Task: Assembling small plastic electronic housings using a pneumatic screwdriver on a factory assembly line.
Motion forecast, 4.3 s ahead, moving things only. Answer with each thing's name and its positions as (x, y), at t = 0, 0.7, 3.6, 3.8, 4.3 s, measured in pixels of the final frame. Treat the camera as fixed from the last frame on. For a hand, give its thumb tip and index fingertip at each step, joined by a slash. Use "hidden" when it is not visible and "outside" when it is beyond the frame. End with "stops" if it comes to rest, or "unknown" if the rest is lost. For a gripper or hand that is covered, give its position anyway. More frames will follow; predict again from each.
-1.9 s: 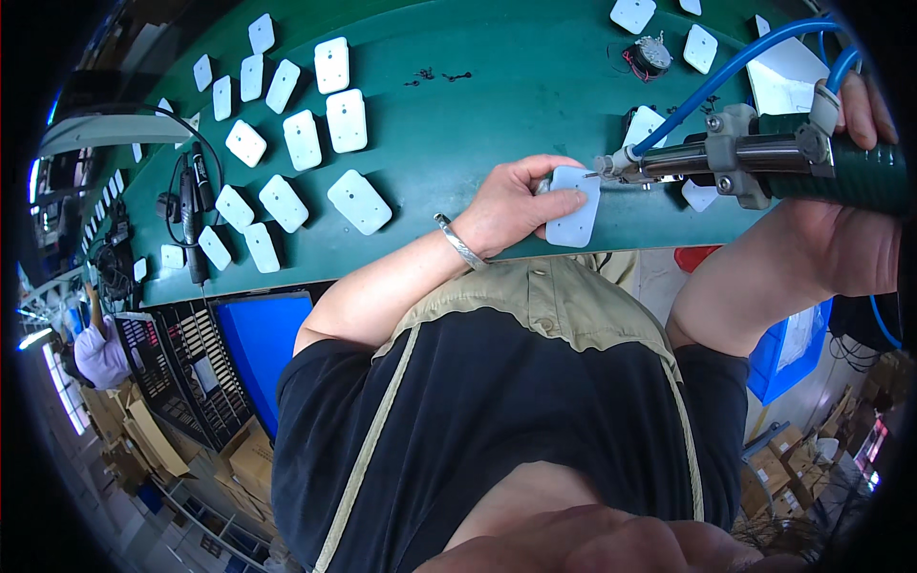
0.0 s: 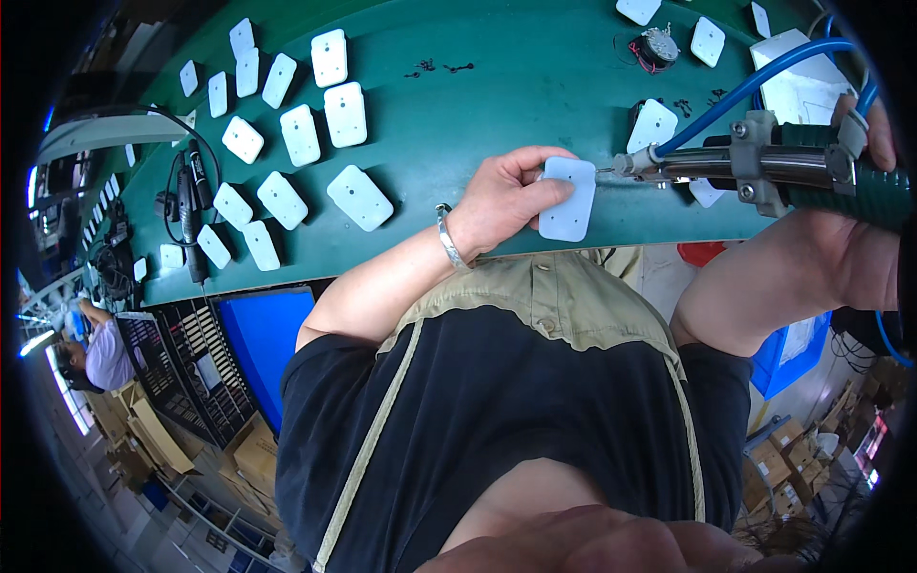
green pneumatic screwdriver: (795, 169) (779, 165) hidden hidden (819, 203)
white plastic housing: (566, 199) (590, 183) (497, 159) (489, 184) (286, 6)
left hand: (575, 185)/(585, 164) (598, 178)/(598, 155) (523, 144)/(523, 117) (530, 156)/(533, 129) outside

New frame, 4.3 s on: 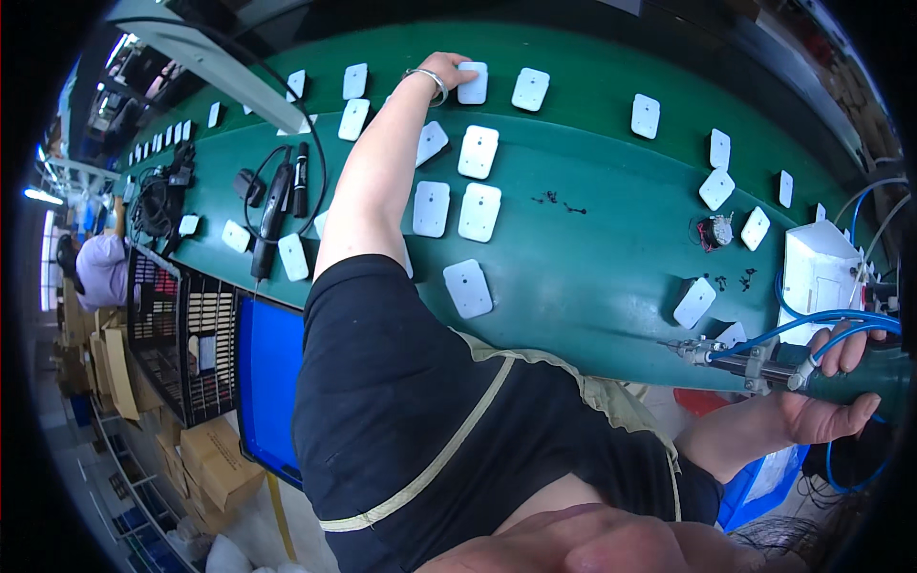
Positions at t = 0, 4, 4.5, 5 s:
white plastic housing: (471, 82) (459, 101) stops
white plastic housing: (530, 89) (634, 326) (647, 327) (612, 293)
left hand: (484, 74)/(474, 59) (635, 319)/(638, 299) (646, 321)/(653, 311) (616, 287)/(620, 265)

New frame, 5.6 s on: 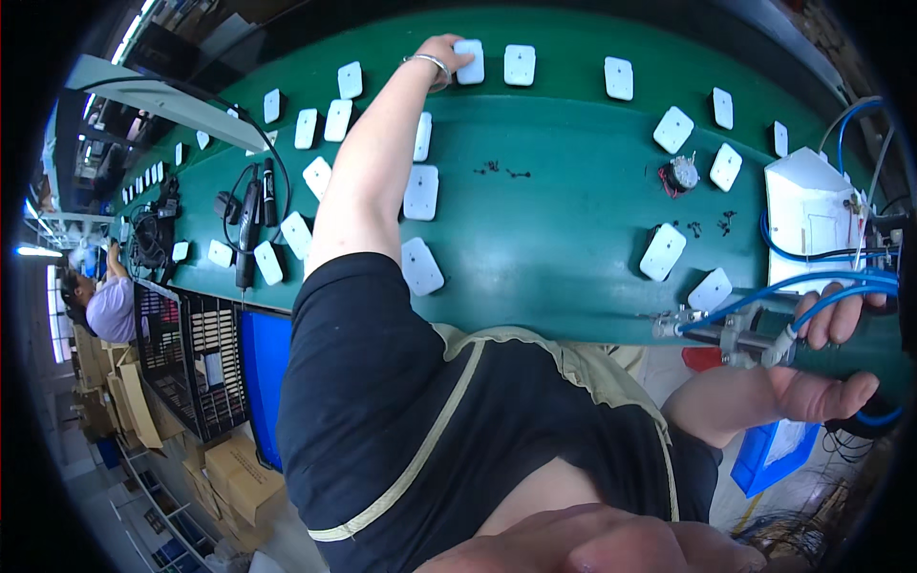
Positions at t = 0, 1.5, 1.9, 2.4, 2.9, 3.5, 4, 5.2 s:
green pneumatic screwdriver: (781, 347) (757, 313) (752, 315) hidden hidden hidden hidden hidden
white plastic housing: (468, 62) hidden hidden hidden hidden hidden hidden (439, 81)
white plastic housing: (519, 64) (602, 309) (606, 312) (579, 298) (597, 282) (608, 289) (606, 285) (576, 246)
left hand: (484, 58)/(472, 42) (616, 308)/(621, 287) (621, 312)/(626, 290) (593, 298)/(600, 277) (605, 275)/(612, 256) (609, 279)/(619, 265) (607, 280)/(611, 260) (584, 227)/(586, 209)
right hand: (867, 417)/(881, 292) (893, 352)/(881, 252) (894, 348)/(880, 249) unknown

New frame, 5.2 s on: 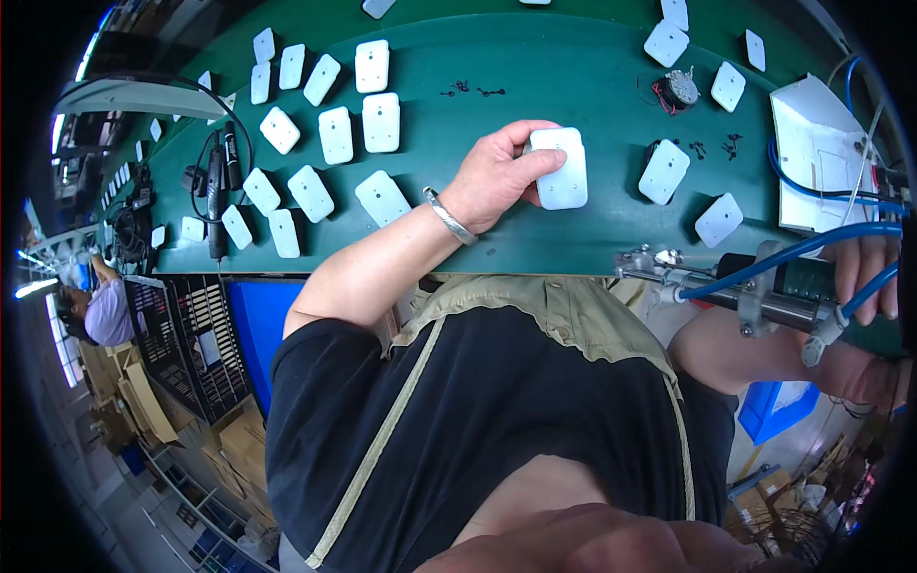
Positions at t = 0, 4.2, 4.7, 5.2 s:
white plastic housing: (559, 168) hidden (382, 3) (382, 3)
white plastic housing: hidden (602, 206) (614, 213) (578, 185)
left hand: (565, 145)/(566, 126) (596, 203)/(605, 181) (610, 207)/(621, 189) (578, 167)/(584, 148)

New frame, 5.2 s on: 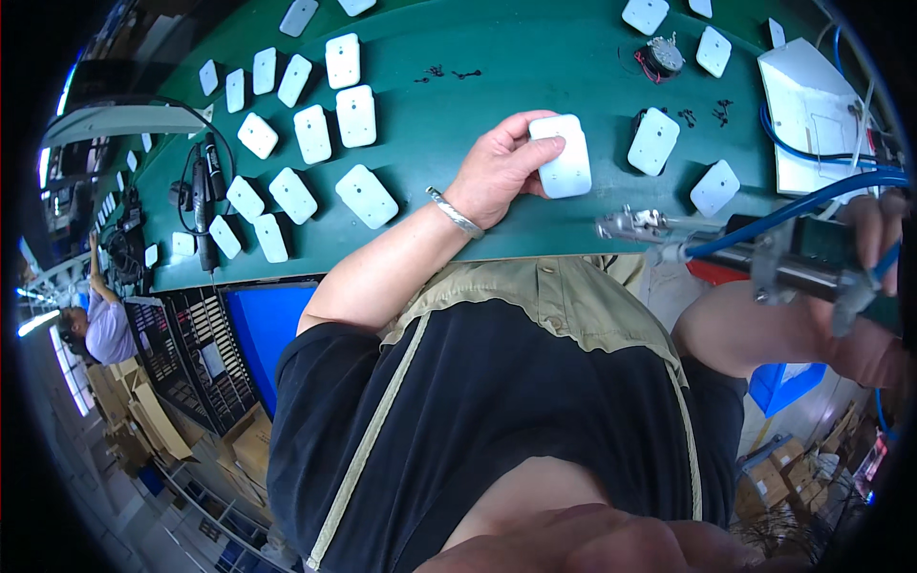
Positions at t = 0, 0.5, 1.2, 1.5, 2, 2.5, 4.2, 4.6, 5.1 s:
green pneumatic screwdriver: hidden (837, 245) (857, 213) (884, 198) (805, 182) (792, 187) (796, 211) (783, 197) (792, 211)
white plastic housing: (560, 156) outside outside stops
white plastic housing: hidden outside outside outside (577, 187) (596, 208) (593, 180) (582, 174) (598, 191)
left hand: (563, 141)/(568, 122) outside outside outside (590, 178)/(595, 162) (612, 202)/(616, 186) (594, 172)/(606, 156) (579, 168)/(584, 144) (596, 187)/(602, 166)

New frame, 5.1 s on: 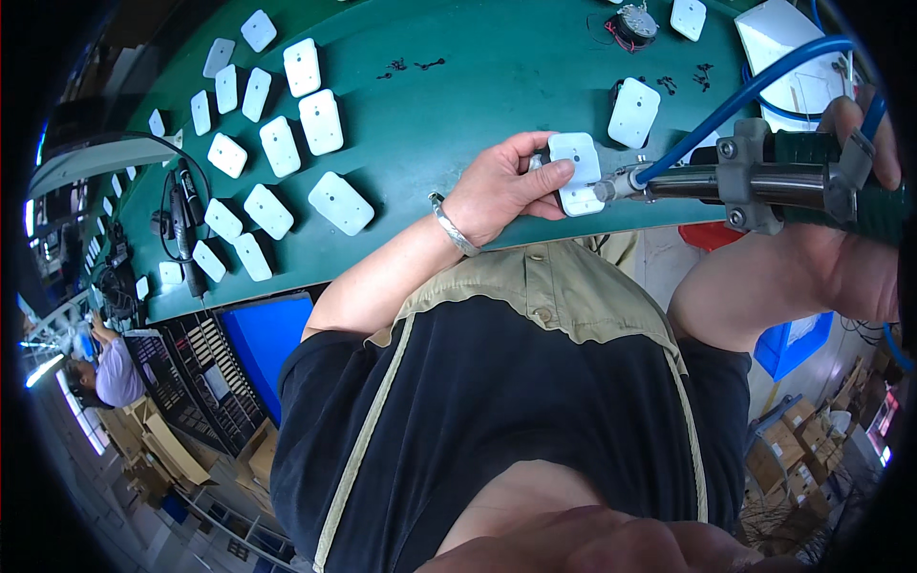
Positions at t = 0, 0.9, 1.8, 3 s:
green pneumatic screwdriver: (788, 179) (812, 251) (839, 181) (787, 155)
white plastic housing: (577, 173) (541, 144) outside outside
white plastic housing: hidden hidden outside (579, 193)
left hand: (574, 169)/(578, 146) (546, 132)/(548, 110) outside (591, 187)/(593, 165)

